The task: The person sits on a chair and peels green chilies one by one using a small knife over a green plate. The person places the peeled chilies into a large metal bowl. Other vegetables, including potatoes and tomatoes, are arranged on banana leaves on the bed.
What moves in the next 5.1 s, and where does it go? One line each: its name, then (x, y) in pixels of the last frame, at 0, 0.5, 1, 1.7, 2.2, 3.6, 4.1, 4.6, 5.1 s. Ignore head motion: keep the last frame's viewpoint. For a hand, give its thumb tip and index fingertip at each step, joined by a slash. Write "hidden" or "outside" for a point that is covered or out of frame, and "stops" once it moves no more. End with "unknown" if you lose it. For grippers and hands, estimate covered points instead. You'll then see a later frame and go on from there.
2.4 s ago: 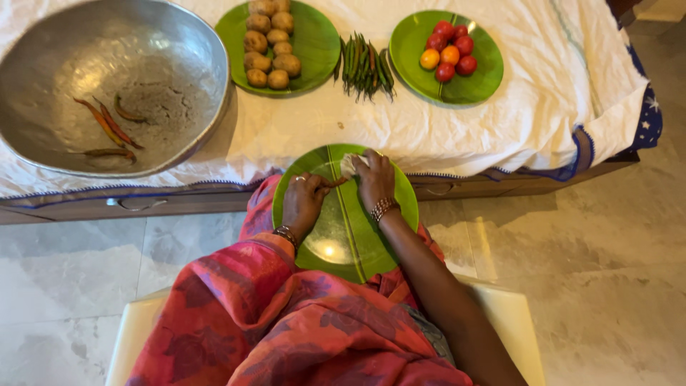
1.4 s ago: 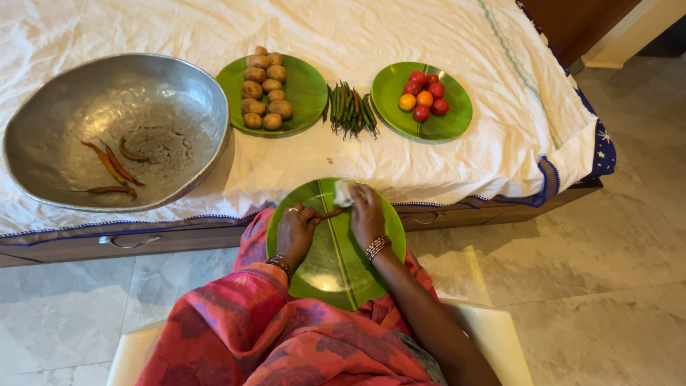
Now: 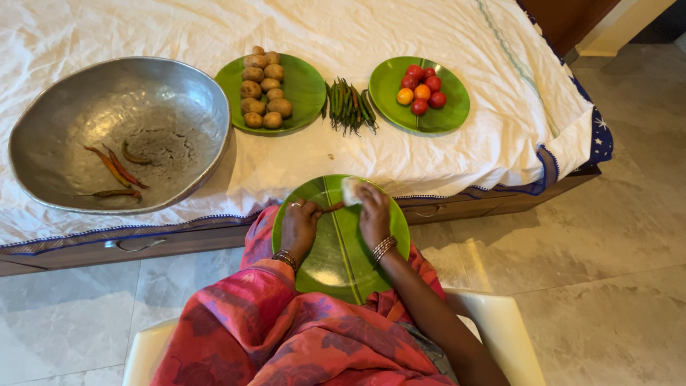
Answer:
small crumpled white cloth: (352, 191) (336, 197) (320, 201) (326, 200) (355, 190) (358, 182) (331, 197) (337, 196) (348, 191)
right hand: (366, 204)/(356, 188) (356, 213)/(339, 199) (335, 224)/(322, 212) (344, 216)/(333, 203) (368, 203)/(360, 190) (372, 196)/(365, 183) (348, 211)/(334, 197) (348, 214)/(339, 204) (360, 202)/(352, 193)

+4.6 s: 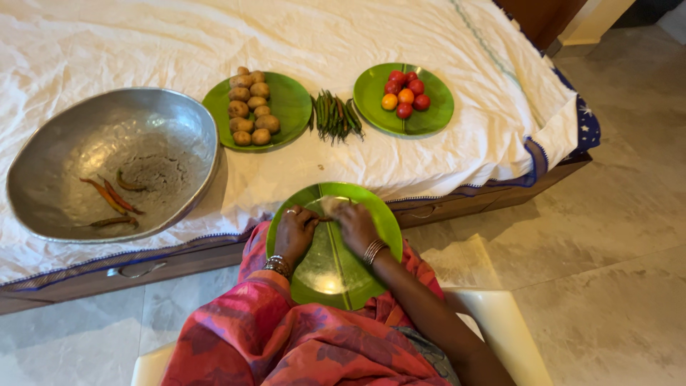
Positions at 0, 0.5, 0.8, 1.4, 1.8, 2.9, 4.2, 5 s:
red chili: (327, 219) (332, 217) (345, 212) (338, 218) (333, 216) (341, 210) (332, 201) (336, 212)
small crumpled white cloth: (331, 206) (342, 199) (320, 214) (321, 213) (344, 198) (319, 211) (356, 199) (358, 201)
right hand: (344, 223)/(334, 213) (354, 209)/(346, 202) (333, 234)/(321, 223) (337, 229)/(324, 220) (358, 213)/(348, 203) (337, 228)/(321, 216) (370, 207)/(363, 197) (371, 207)/(365, 195)

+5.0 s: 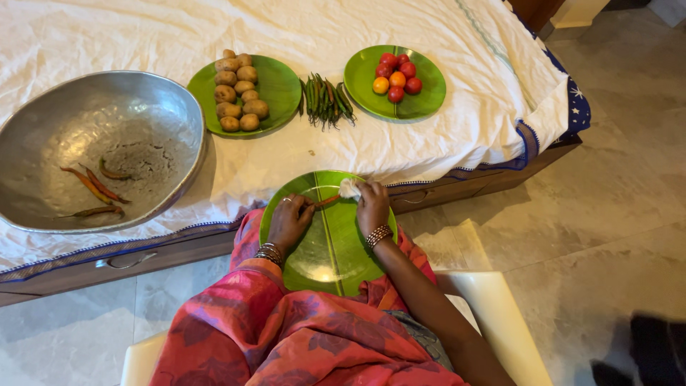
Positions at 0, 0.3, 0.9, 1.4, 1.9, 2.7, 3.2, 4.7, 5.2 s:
small crumpled white cloth: (349, 190) (312, 203) (345, 186) (343, 187) (315, 199) (315, 204) (345, 188) (339, 190) (325, 199)
right hand: (363, 196)/(357, 183) (327, 212)/(316, 205) (353, 194)/(350, 177) (352, 196)/(346, 191) (330, 210)/(319, 201) (327, 213)/(316, 205) (354, 194)/(352, 183) (349, 196)/(343, 184) (335, 206)/(329, 199)

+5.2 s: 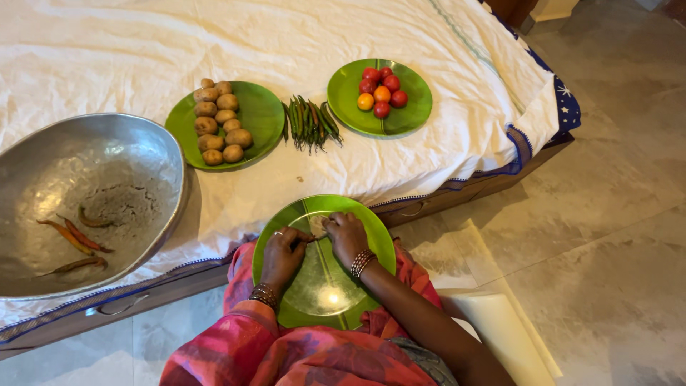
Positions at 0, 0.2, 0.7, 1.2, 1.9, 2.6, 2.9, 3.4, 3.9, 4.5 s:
red chili: (314, 238) (318, 233) (319, 223) (317, 229) (313, 239) (313, 238) (314, 236) (316, 234) (314, 234) (311, 235)
small crumpled white cloth: (319, 224) (326, 219) (347, 168) (312, 230) (315, 225) (318, 225) (322, 222) (330, 217) (300, 238) (321, 219)
right hand: (331, 230)/(324, 224) (336, 225)/(330, 215) (354, 177)/(353, 171) (323, 233)/(320, 233) (324, 231)/(320, 227) (325, 227)/(321, 224) (332, 228)/(326, 223) (341, 221)/(335, 216) (319, 244)/(305, 236) (334, 219)/(324, 215)

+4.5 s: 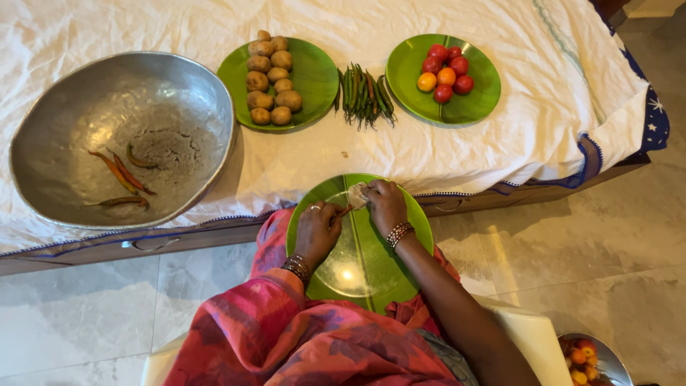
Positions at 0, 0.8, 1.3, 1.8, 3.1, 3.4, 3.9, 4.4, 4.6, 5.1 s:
red chili: (346, 210) (340, 104) (367, 82) stops
small crumpled white cloth: (358, 195) (338, 206) (339, 205) (339, 204) (336, 202) (331, 204) (334, 196) (386, 184) (341, 204) (366, 190)
long orange chili: (114, 170) (114, 170) (114, 170) (114, 170) hidden hidden hidden (357, 195) (360, 190) (349, 208)
left hand: (338, 218)/(339, 210) (338, 123)/(330, 114) (366, 92)/(359, 85) (362, 110)/(357, 104) (117, 147)/(109, 163) (114, 151)/(103, 155) (157, 84)/(154, 77) (348, 215)/(343, 209) (346, 215)/(334, 202) (343, 222)/(340, 215)
right hand: (371, 197)/(362, 192) (351, 208)/(345, 204) (348, 198)/(349, 197) (350, 203)/(345, 199) (349, 201)/(342, 196) (345, 203)/(336, 198) (353, 199)/(344, 190) (398, 193)/(393, 176) (356, 218)/(344, 209) (379, 199)/(371, 187)

